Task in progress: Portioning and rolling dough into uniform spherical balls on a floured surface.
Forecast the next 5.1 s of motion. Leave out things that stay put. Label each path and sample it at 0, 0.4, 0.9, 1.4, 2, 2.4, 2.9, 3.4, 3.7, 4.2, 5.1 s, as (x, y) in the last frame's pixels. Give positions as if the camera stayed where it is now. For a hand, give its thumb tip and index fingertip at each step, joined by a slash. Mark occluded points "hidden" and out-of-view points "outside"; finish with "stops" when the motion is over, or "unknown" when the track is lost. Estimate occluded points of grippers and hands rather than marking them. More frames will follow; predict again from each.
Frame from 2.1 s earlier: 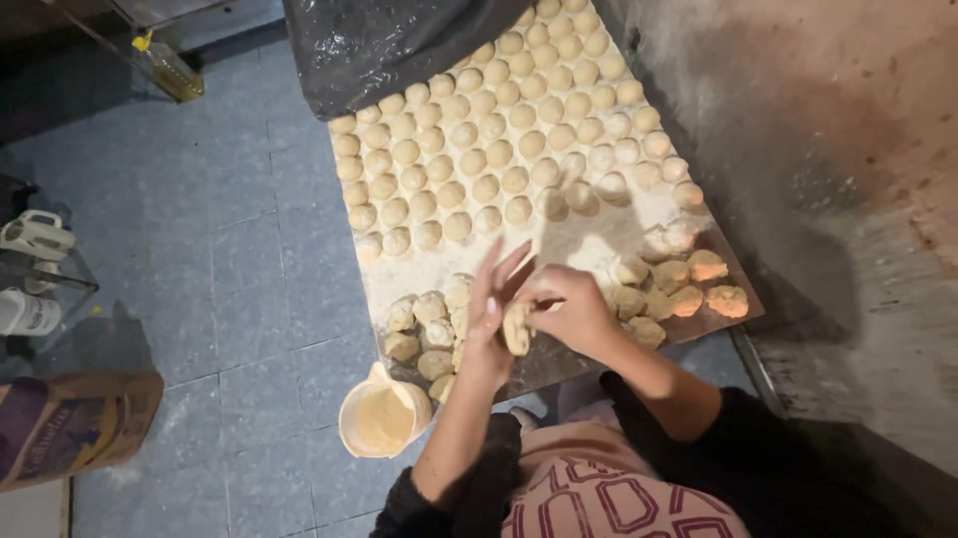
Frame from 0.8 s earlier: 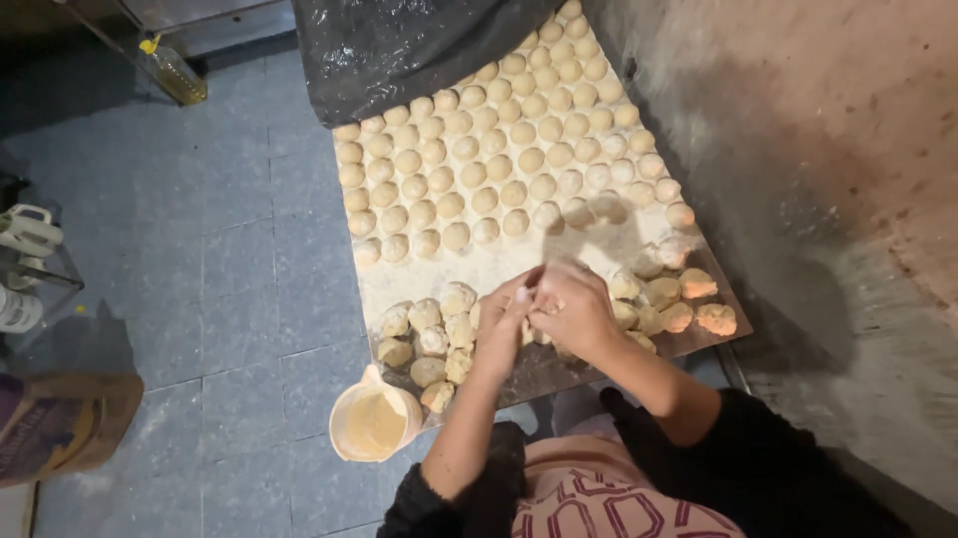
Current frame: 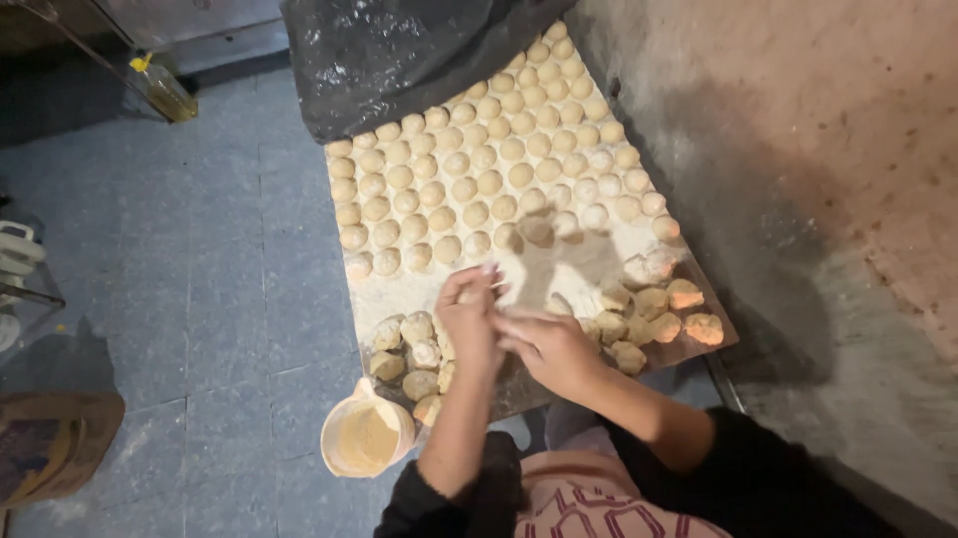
pale dough ball: (479, 311) hidden hidden hidden hidden hidden (645, 234) stops
pale dough ball: (660, 263) (660, 263) (660, 263) (660, 263) (660, 263) (660, 263) (662, 266) (663, 269) (673, 266) (684, 252) (549, 308)
left hand: (494, 275)/(497, 267) (435, 289)/(522, 221) (478, 284)/(579, 264) (515, 254)/(616, 247) (542, 260)/(624, 265) (567, 255)/(558, 224) (531, 299)/(531, 293) (512, 302)/(517, 305) (511, 300)/(518, 305) (506, 320)/(512, 325) (527, 281)/(530, 252)
right hand: (515, 330)/(512, 317) (506, 407)/(499, 337) (498, 391)/(497, 352) (502, 380)/(508, 335) (538, 348)/(543, 315) (605, 291)/(602, 269) (643, 240)/(648, 209) (660, 255)/(657, 247) (684, 261)/(674, 251) (690, 265)/(681, 255) (551, 312)/(555, 306)

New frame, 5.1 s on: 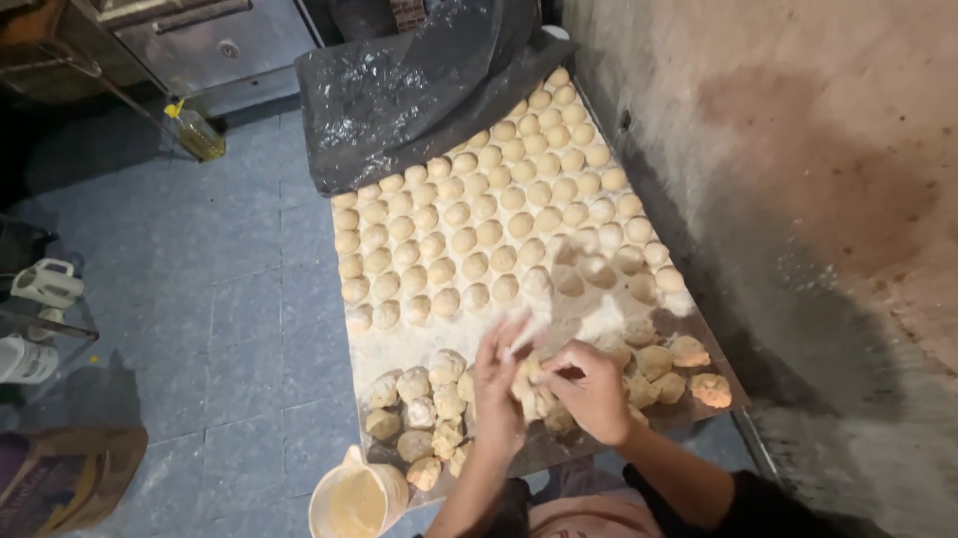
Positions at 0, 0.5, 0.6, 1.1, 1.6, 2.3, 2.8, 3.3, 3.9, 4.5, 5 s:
pale dough ball: (531, 380) (527, 370) (511, 373) (514, 366) (514, 372) (545, 367) (532, 364) (526, 360) hidden hidden hidden
left hand: (504, 356)/(512, 320) (499, 344)/(501, 318) (499, 341)/(512, 333) (515, 332)/(521, 324) (510, 338)/(525, 335) (534, 337)/(540, 313) (529, 312)/(536, 293) (500, 303)/(507, 287) (478, 346)/(575, 293) (519, 325)/(618, 309) (507, 320)/(593, 295)
right hand: (534, 384)/(538, 378) (532, 363)/(537, 362) (525, 376)/(519, 378) (525, 376)/(520, 373) (531, 384)/(516, 370) (542, 359)/(550, 341) (539, 344)/(545, 322) (535, 344)/(536, 336) (519, 441)/(507, 394) (527, 435)/(521, 394) (525, 435)/(523, 412)

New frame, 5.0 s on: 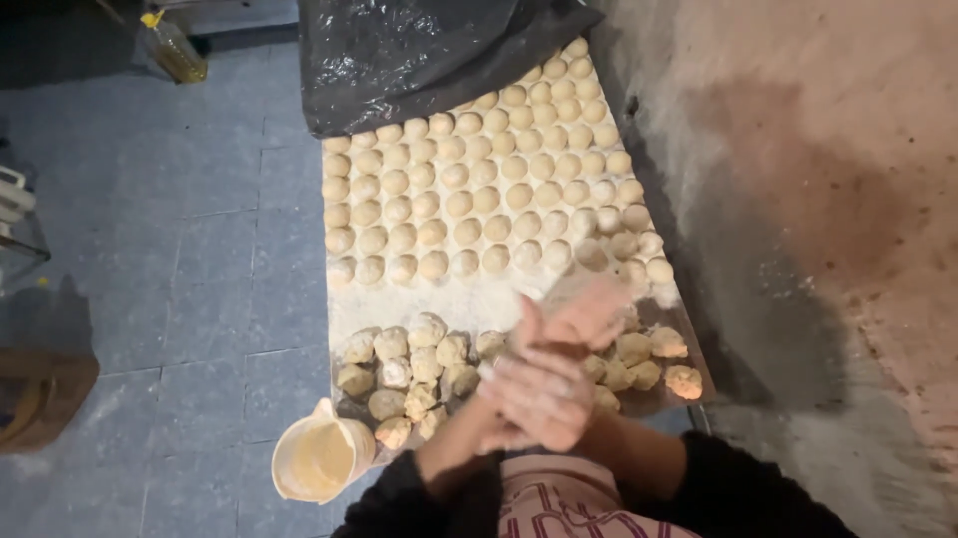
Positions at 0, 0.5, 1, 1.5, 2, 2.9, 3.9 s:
pale dough ball: (614, 297) (614, 297) (614, 297) (614, 297) (614, 297) (644, 279) (500, 350)
left hand: (496, 277)/(588, 257) (469, 246)/(568, 225) (522, 265)/(519, 216) (480, 345)/(448, 316) (471, 353)/(449, 329) (470, 356)/(461, 339) (481, 320)/(521, 302)
right hand: (504, 393)/(503, 371) (487, 387)/(495, 345) (528, 306)/(528, 267) (599, 260)/(617, 213) (627, 253)/(633, 242) (663, 276)/(660, 275) (495, 355)/(504, 338)

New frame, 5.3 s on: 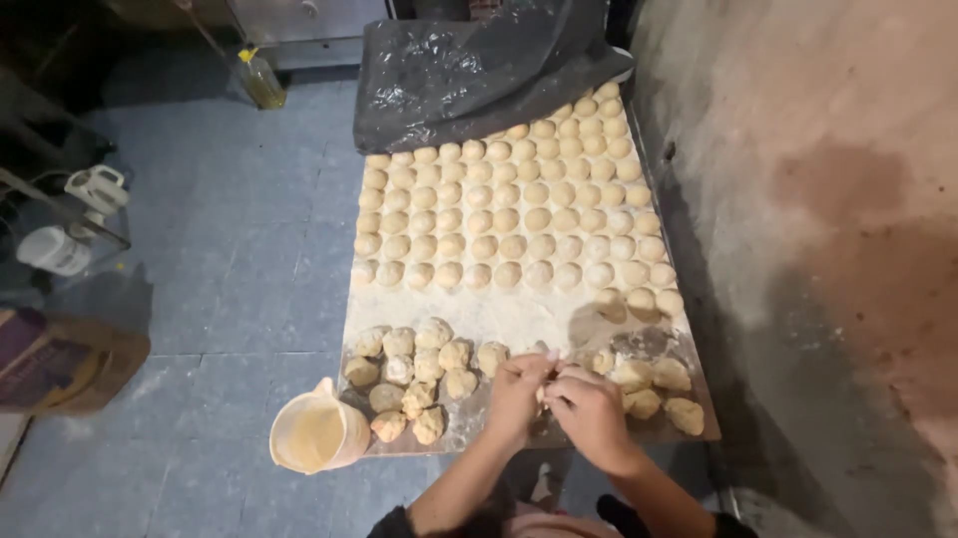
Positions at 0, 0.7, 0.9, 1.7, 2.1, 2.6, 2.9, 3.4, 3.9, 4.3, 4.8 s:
pale dough ball: (545, 389) (539, 374) (520, 374) (557, 372) (573, 363) (547, 368) (531, 374) (526, 365) (530, 362) (560, 408) hidden
left hand: (550, 354)/(558, 355) (542, 341)/(544, 320) (540, 339)/(551, 336) (558, 323)/(567, 305) (565, 346)/(569, 323) (555, 340)/(552, 301) (532, 338)/(547, 344) (544, 345)/(554, 338) (514, 329)/(543, 323) (484, 300)/(592, 267) (558, 342)/(642, 333)
right hand: (551, 386)/(551, 384) (540, 366)/(549, 358) (538, 380)/(534, 371) (561, 361)/(570, 352) (561, 355)/(569, 346) (548, 366)/(556, 344) (532, 378)/(533, 381) (542, 369)/(549, 379) (544, 396)/(540, 378) (533, 446)/(533, 375) (506, 449)/(518, 399)

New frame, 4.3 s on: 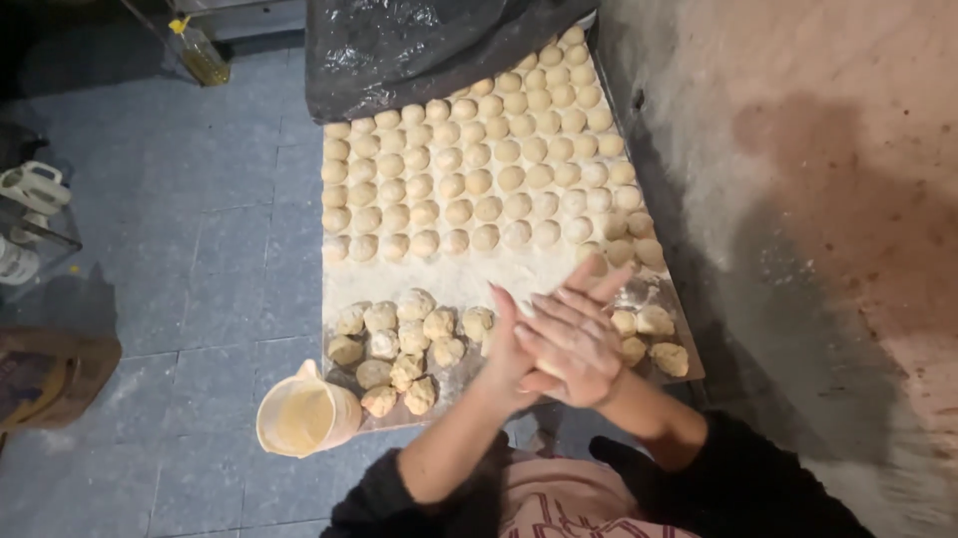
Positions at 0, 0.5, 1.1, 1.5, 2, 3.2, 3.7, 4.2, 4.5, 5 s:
pale dough ball: (548, 362) hidden hidden hidden hidden (559, 256) stops
pale dough ball: (587, 309) (587, 309) (587, 309) (587, 309) (587, 309) (587, 309) (587, 309) (589, 310) (625, 273) (509, 336)
left hand: (461, 259)/(569, 215) (541, 296)/(624, 279) (532, 282)/(633, 275) (514, 270)/(607, 259) (515, 304)/(540, 281) (452, 356)/(420, 337) (457, 349)/(427, 329) (471, 344)/(444, 321) (475, 345)/(451, 324) (497, 305)/(513, 305)
right hand: (524, 401)/(518, 331) (497, 407)/(505, 357) (524, 391)/(526, 341) (525, 382)/(528, 343) (516, 399)/(511, 342) (571, 274)/(581, 226) (599, 263)/(609, 242) (590, 326)/(585, 310) (638, 285)/(628, 278) (525, 345)/(520, 333)

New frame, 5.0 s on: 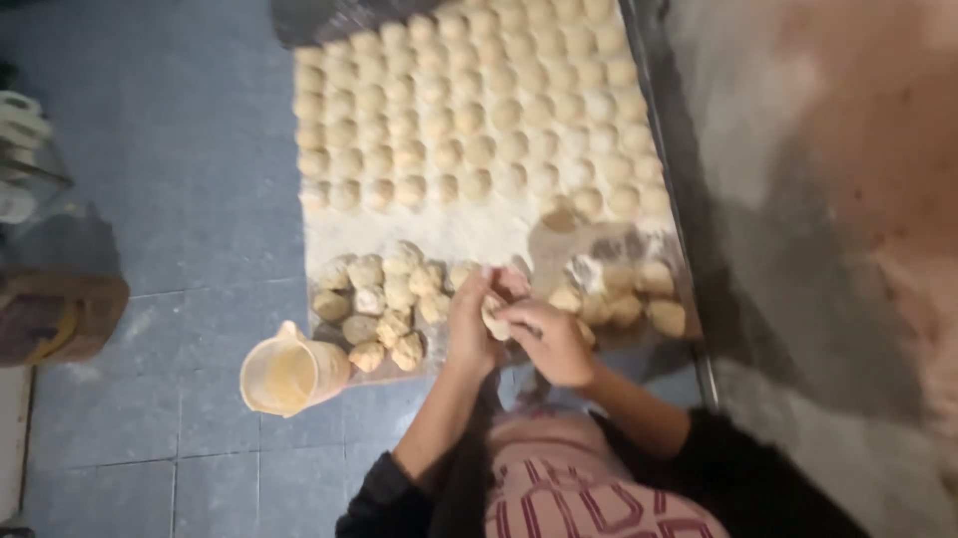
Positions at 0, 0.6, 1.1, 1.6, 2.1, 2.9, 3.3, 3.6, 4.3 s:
pale dough ball: (497, 317) (417, 283) (367, 298) (338, 292) (323, 306) (320, 306) (293, 277) (307, 281) hidden
left hand: (489, 273)/(508, 272) (450, 258)/(462, 247) (394, 259)/(407, 255) (383, 267)/(399, 269) (359, 275)/(381, 259) (344, 260)/(361, 254) (314, 246)/(306, 221) (346, 260)/(348, 236) (231, 242)/(328, 194)
right hand: (517, 319)/(513, 306) (440, 289)/(437, 284) (396, 293)/(396, 292) (370, 303)/(371, 296) (371, 292)/(366, 285) (351, 294)/(349, 291) (354, 278)/(360, 267) (363, 274)/(362, 266) (278, 377)/(284, 307)

